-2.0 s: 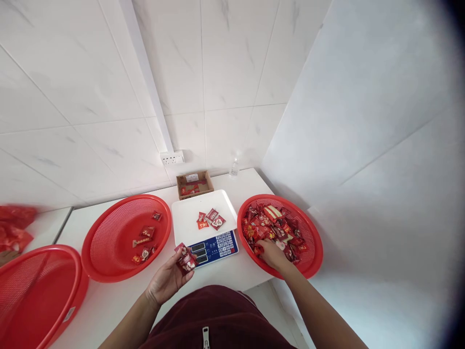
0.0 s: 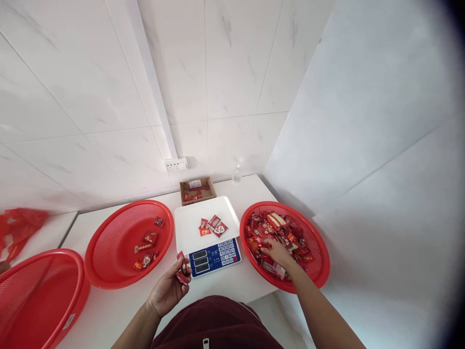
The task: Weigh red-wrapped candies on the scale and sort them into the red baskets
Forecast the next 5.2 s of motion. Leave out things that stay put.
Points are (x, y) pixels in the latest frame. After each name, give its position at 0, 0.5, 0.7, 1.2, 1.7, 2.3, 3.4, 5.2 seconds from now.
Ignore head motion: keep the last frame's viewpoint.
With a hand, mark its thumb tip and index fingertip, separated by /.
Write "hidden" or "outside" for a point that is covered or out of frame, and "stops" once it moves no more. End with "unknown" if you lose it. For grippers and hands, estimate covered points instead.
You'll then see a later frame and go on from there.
bunch of dark red candy packets: (183, 269) (184, 269) (185, 269) (186, 268) (187, 268) (188, 275) (225, 256) hidden
left hand: (185, 258)/(188, 260) (185, 259)/(189, 260) (186, 259)/(189, 260) (186, 262)/(189, 261) (187, 262)/(189, 264) (192, 269)/(191, 273) (204, 264)/(202, 259) (170, 270)/(170, 258)
right hand: (264, 245)/(262, 241) (291, 251)/(291, 253) (298, 245)/(295, 245) (286, 241)/(282, 236) (257, 235)/(254, 228) (212, 244)/(210, 240) (223, 258)/(218, 249) unknown

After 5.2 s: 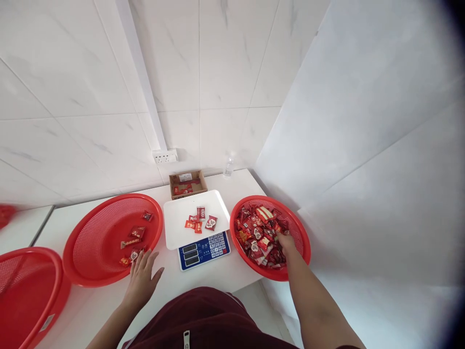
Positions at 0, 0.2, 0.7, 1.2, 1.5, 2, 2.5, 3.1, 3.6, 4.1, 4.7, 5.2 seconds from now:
red plastic basket: (113, 238) (113, 238) (113, 238) (113, 238) (113, 238) (113, 238) (113, 238) (111, 281) (43, 342) outside stops
red plastic basket: (20, 301) (20, 301) (20, 301) (20, 301) (20, 301) (20, 301) (20, 301) (20, 301) (49, 241) (86, 239) (117, 238) (121, 240)
small orange-red candy: hidden hidden (287, 226) (217, 222) (203, 224) (197, 224) stops
left hand: (158, 265)/(158, 253) (159, 265)/(158, 253) (160, 268)/(159, 255) (160, 270)/(160, 257) (156, 273)/(156, 260) (157, 269)/(157, 256) (157, 262)/(149, 248) (62, 288)/(43, 287) (40, 293)/(63, 271) unknown

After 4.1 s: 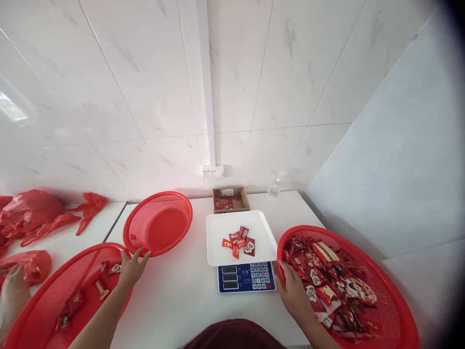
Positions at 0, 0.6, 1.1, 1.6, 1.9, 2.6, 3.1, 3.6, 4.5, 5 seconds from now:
red plastic basket: (148, 234) (172, 240) (177, 243) stops
handful of small red candies: (243, 239) (243, 239) (243, 239) (243, 239) (243, 239) (252, 241) (207, 224) (201, 242) stops
right hand: (276, 275)/(277, 262) (277, 274)/(278, 262) (278, 274)/(277, 261) (278, 273)/(277, 262) (277, 274)/(277, 262) (278, 275)/(277, 264) (277, 274)/(277, 263) (289, 272)/(291, 260) (329, 266)/(325, 264) (319, 263)/(318, 262)

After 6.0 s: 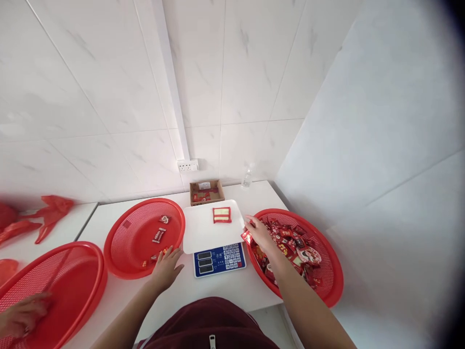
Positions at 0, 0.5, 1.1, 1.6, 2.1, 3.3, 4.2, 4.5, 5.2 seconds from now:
long pink packet: (284, 275) (284, 275) (284, 275) (272, 260) (288, 252) (198, 267) (203, 219) stops
left hand: (180, 264)/(184, 253) (178, 256)/(179, 248) (178, 257)/(180, 249) (182, 258)/(183, 250) (181, 259)/(182, 251) (210, 264)/(207, 263) (208, 249)/(204, 244) (203, 269)/(202, 267) (203, 268)/(202, 267)
right hand: (244, 222)/(243, 216) (285, 258)/(298, 251) (298, 255)/(300, 253) (286, 260)/(284, 257) (305, 250)/(298, 246) (213, 246)/(212, 243) (270, 262)/(270, 255) (279, 276)/(276, 264) (284, 256)/(282, 253)

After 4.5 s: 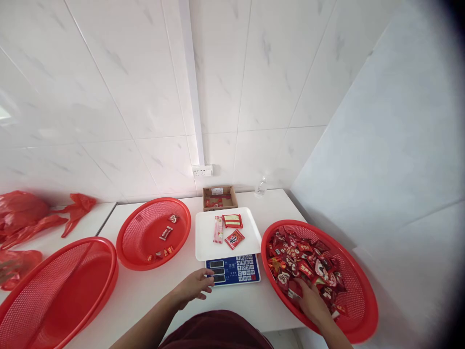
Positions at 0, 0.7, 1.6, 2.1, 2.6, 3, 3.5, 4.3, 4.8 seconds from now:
red packet with gold emblem: hidden (295, 275) (234, 262) (233, 278) (218, 258) (223, 242) (223, 242) (227, 241) (219, 258)
dark red packet with white label: hidden hidden hidden (248, 291) (254, 281) (257, 283) (286, 272) (305, 296) (302, 279)
left hand: (217, 279)/(215, 277) (218, 279)/(215, 276) (235, 260)/(233, 256) (234, 282)/(232, 275) (216, 255)/(215, 262) (223, 243)/(207, 240) (203, 266)/(201, 264) (229, 251)/(226, 235) (222, 252)/(216, 243)
right hand: (298, 295)/(294, 281) (305, 274)/(302, 270) (245, 279)/(232, 276) (239, 271)/(236, 269) (248, 264)/(247, 263) (253, 271)/(255, 268) (290, 271)/(287, 260) (308, 297)/(303, 285) (297, 275)/(293, 266)

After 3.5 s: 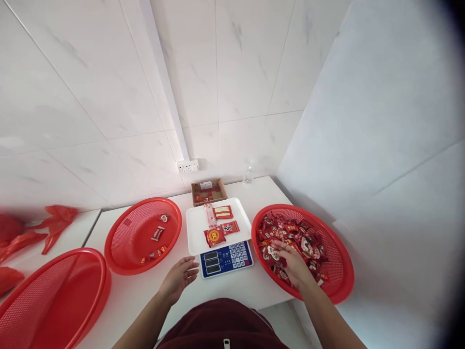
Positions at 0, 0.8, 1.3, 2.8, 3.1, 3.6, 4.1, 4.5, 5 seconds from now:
red packet with gold emblem: (214, 236) (218, 234) (210, 251) (233, 276) (219, 277) (222, 274) (221, 275) (221, 277) (218, 278)
dark red packet with white label: (274, 253) (292, 272) (289, 257) hidden hidden hidden hidden hidden hidden
small bright red candy: hidden hidden hidden hidden hidden hidden (313, 231) (309, 235) (236, 218)
left hand: (195, 261)/(194, 260) (220, 242)/(217, 227) (213, 244)/(207, 237) (231, 265)/(233, 262) (218, 268)/(220, 264) (222, 264)/(223, 262) (220, 265)/(222, 264) (220, 267)/(221, 265) (217, 269)/(217, 267)
right hand: (277, 252)/(274, 243) (294, 272)/(290, 263) (284, 254)/(280, 247) (293, 243)/(299, 233) (281, 223)/(287, 217) (288, 234)/(286, 227) (306, 226)/(304, 226) (305, 233)/(303, 230) (237, 213)/(234, 208)

